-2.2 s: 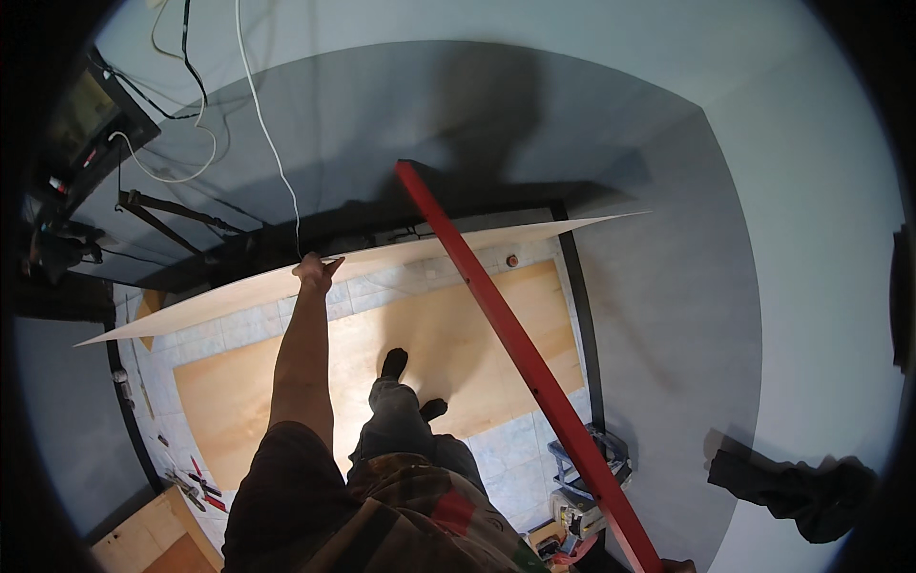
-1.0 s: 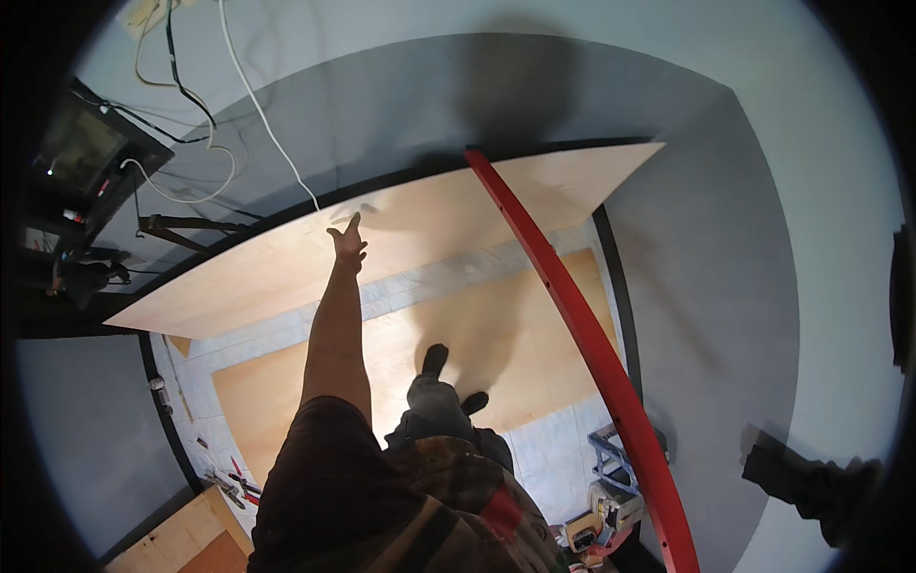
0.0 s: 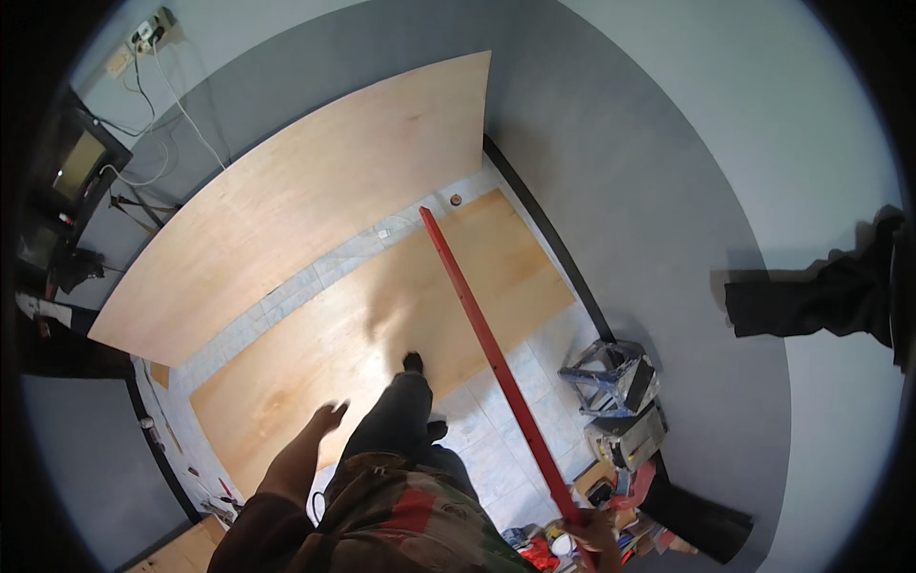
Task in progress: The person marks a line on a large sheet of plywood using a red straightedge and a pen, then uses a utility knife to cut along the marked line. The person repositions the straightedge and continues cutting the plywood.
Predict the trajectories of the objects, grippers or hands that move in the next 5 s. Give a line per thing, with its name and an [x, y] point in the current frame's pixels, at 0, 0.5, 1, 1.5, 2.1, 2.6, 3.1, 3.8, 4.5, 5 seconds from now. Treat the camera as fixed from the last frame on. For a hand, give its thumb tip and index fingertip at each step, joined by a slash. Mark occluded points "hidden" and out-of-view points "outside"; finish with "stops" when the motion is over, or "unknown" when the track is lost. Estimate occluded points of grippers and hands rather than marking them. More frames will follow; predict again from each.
long red straightedge: [504, 372] [534, 357] [569, 374] [583, 388] [563, 404] [494, 344] [487, 342] [484, 339] [471, 329] [471, 329]
black pen: hidden hidden [442, 486] [446, 505] [428, 526] hidden hidden hidden hidden hidden
left hand: [341, 403]/[327, 406] [383, 413]/[364, 409] [453, 483]/[435, 480] [454, 495]/[441, 494] [435, 523]/[426, 519] [446, 553]/[438, 547] [499, 520]/[475, 506] [492, 508]/[470, 493] [494, 503]/[476, 489] [431, 517]/[420, 514]
right hand: [558, 526]/[562, 518] [544, 446]/[550, 441] [578, 431]/[582, 423] [592, 454]/[595, 443] [586, 470]/[592, 464] [518, 411]/[526, 409] [503, 399]/[510, 398] [503, 392]/[511, 388] [501, 418]/[506, 416] [565, 401]/[568, 386]

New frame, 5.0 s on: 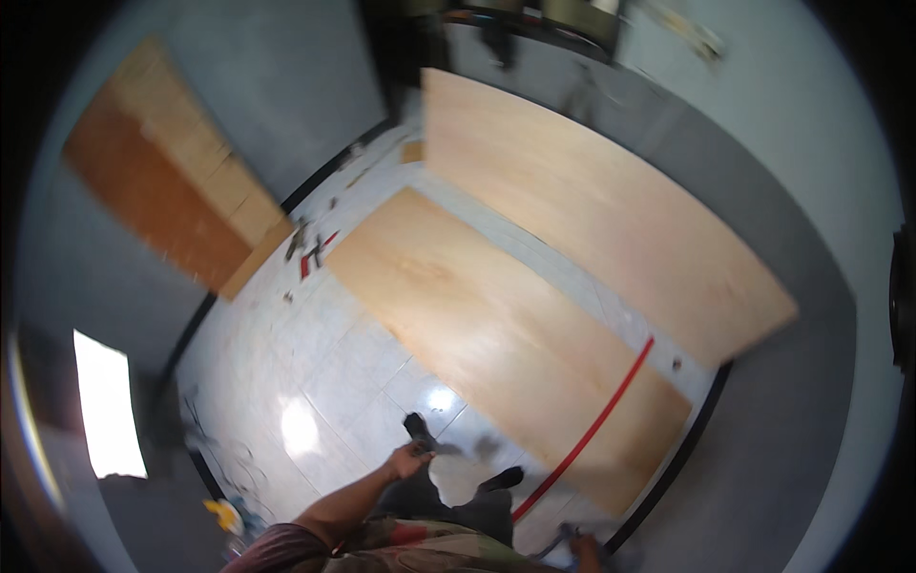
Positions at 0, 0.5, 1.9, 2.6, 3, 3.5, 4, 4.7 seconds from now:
red utility knife: [331, 239] [331, 239] [331, 239] [331, 239] [339, 238] [335, 227] [266, 223] [255, 416]
black pen: hidden hidden [237, 244] hidden hidden hidden [254, 218] [271, 391]
left hand: [432, 455]/[420, 444] [303, 448]/[296, 459] [233, 238]/[241, 241] [274, 278]/[269, 282] [271, 259]/[267, 265] [268, 265]/[267, 264] [252, 225]/[258, 227] [267, 413]/[286, 423]
right hand: [566, 537]/[578, 535] [483, 458]/[496, 462] [237, 251]/[241, 249] [336, 249]/[344, 250] [333, 248]/[337, 251] [333, 225]/[339, 240] [257, 226]/[263, 228] [241, 422]/[252, 429]

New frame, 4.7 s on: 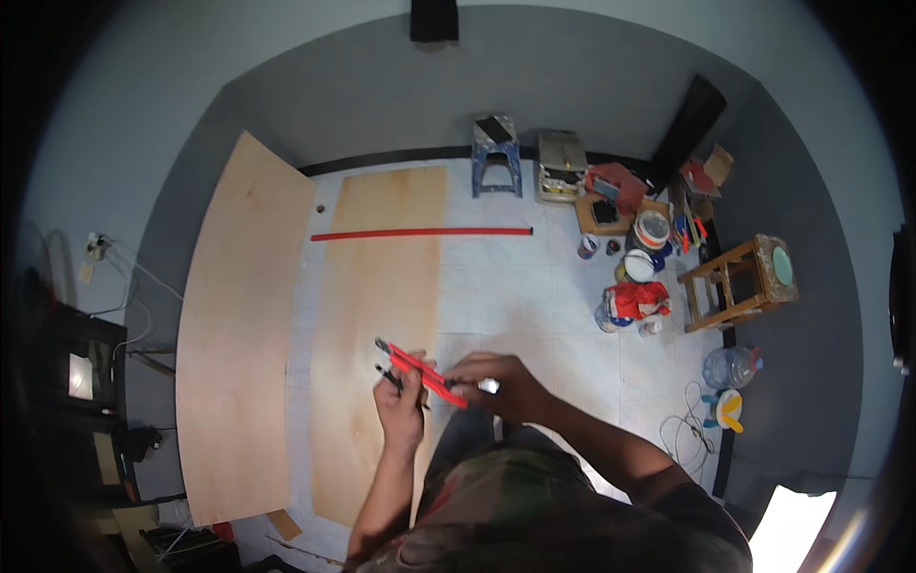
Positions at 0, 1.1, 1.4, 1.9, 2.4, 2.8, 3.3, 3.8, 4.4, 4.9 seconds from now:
red utility knife: [422, 372] [462, 81] [456, 87] [449, 85] [451, 73] [469, 75] [467, 76] [466, 75] [465, 69] [468, 79]
black pen: [396, 382] [441, 93] [436, 106] [430, 106] [428, 89] [446, 91] [449, 89] [451, 88] [445, 90] [445, 101]
left hand: [414, 367]/[421, 354] [465, 86]/[460, 91] [447, 99]/[453, 104] [439, 97]/[441, 106] [446, 84]/[446, 89] [475, 89]/[468, 90] [479, 86]/[471, 88] [481, 86]/[471, 86] [472, 87]/[468, 90] [472, 99]/[464, 101]
right hand: [460, 393]/[449, 374] [491, 107]/[487, 95] [494, 98]/[476, 89] [470, 88]/[464, 82] [478, 73]/[477, 83] [477, 72]/[488, 87] [477, 80]/[486, 89] [476, 78]/[481, 90] [479, 75]/[461, 61] [482, 81]/[466, 68]

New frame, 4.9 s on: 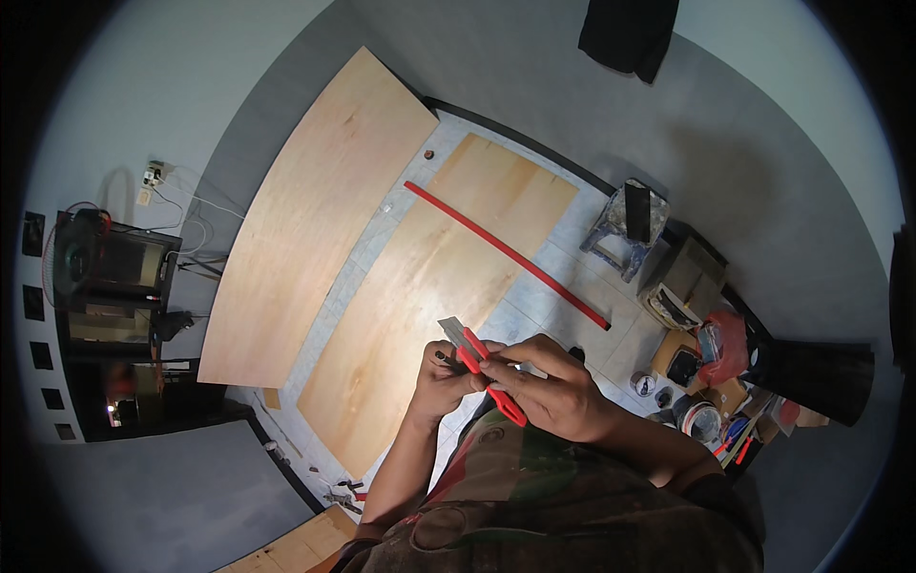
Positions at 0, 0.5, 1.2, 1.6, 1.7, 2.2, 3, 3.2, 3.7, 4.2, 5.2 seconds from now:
red utility knife: [485, 371] [486, 377] [495, 387] [509, 386] [515, 382] [544, 357] [488, 305] [486, 275] [547, 266] [530, 218] [489, 215]
black pen: [447, 360] [451, 369] [461, 380] [476, 374] [484, 373] [517, 361] [462, 322] [444, 308] [427, 332] [437, 294] [461, 311]
left hand: [481, 387]/[489, 356] [484, 396]/[490, 365] [497, 408]/[500, 377] [512, 398]/[519, 363] [519, 395]/[523, 361] [549, 375]/[554, 329] [481, 320]/[488, 301] [460, 307]/[464, 288] [437, 330]/[428, 335] [454, 292]/[429, 291] [475, 304]/[452, 312]
right hand: [505, 388]/[486, 363] [510, 398]/[494, 374] [522, 411]/[512, 385] [519, 396]/[532, 378] [520, 387]/[536, 373] [551, 342]/[550, 349] [481, 321]/[479, 313] [483, 289]/[480, 281] [547, 270]/[551, 263] [525, 219]/[530, 204] [490, 217]/[490, 204]

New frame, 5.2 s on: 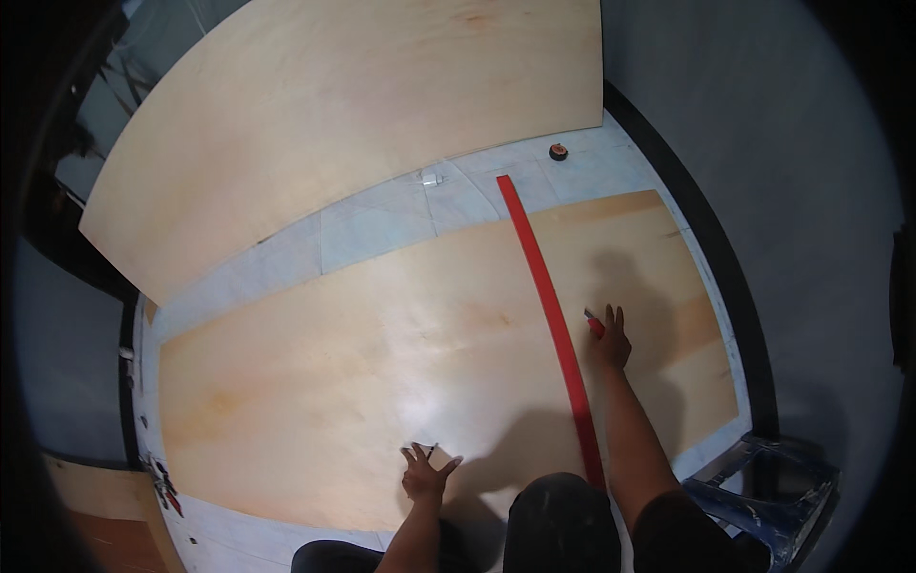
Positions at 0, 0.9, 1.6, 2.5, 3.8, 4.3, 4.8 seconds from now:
long red straightedge: [563, 344] [563, 344] [563, 344] [563, 344] [551, 361] [549, 361] [549, 372]
red utility knife: [597, 327] [582, 348] [579, 341] [572, 330] [582, 334] [582, 332] [597, 398]
black pen: [428, 453] [466, 211] [377, 162] hidden hidden hidden [444, 353]
thin white charger cable: [455, 186] [463, 191] [392, 162] [437, 202] stops
left hand: [460, 462]/[412, 440] [445, 228]/[450, 222] [366, 174]/[357, 157] [496, 294]/[482, 259] [533, 299]/[534, 254] stops
right hand: [596, 330]/[614, 309] [585, 342]/[598, 329] [583, 337]/[596, 323] [581, 329]/[588, 321] [586, 331]/[600, 319] [586, 331]/[600, 318] [594, 396]/[616, 375]

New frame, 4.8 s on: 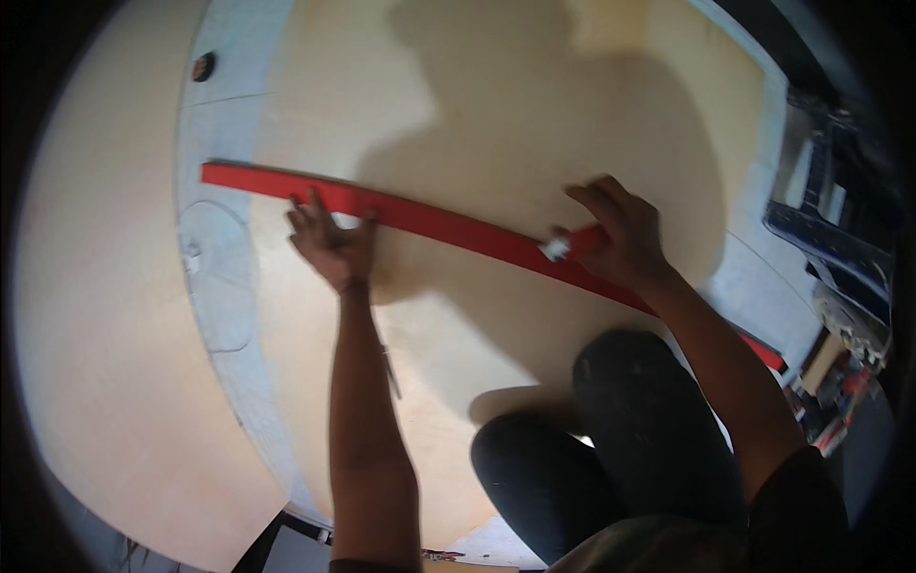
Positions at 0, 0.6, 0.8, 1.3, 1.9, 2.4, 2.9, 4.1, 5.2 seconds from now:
long red straightedge: [494, 242] [558, 280] [563, 285] [569, 288] [574, 288] [580, 286] [595, 287] stops
red utility knife: [578, 244] [704, 348] [703, 352] [703, 354] [703, 353] [705, 353] [704, 326] [696, 318] [720, 278]
left hand: [376, 211]/[310, 187] [342, 203]/[297, 183] [342, 201]/[297, 183] [340, 202]/[298, 185] [340, 202]/[299, 184] [342, 200]/[299, 184] [339, 201]/[297, 185] [333, 203]/[295, 187] [337, 220]/[289, 203]
right hand: [571, 240]/[571, 190] [699, 350]/[714, 320] [701, 351]/[711, 323] [703, 353]/[712, 321] [700, 350]/[711, 320] [702, 351]/[712, 321] [705, 346]/[704, 318] [702, 334]/[698, 308] [707, 286]/[708, 251]

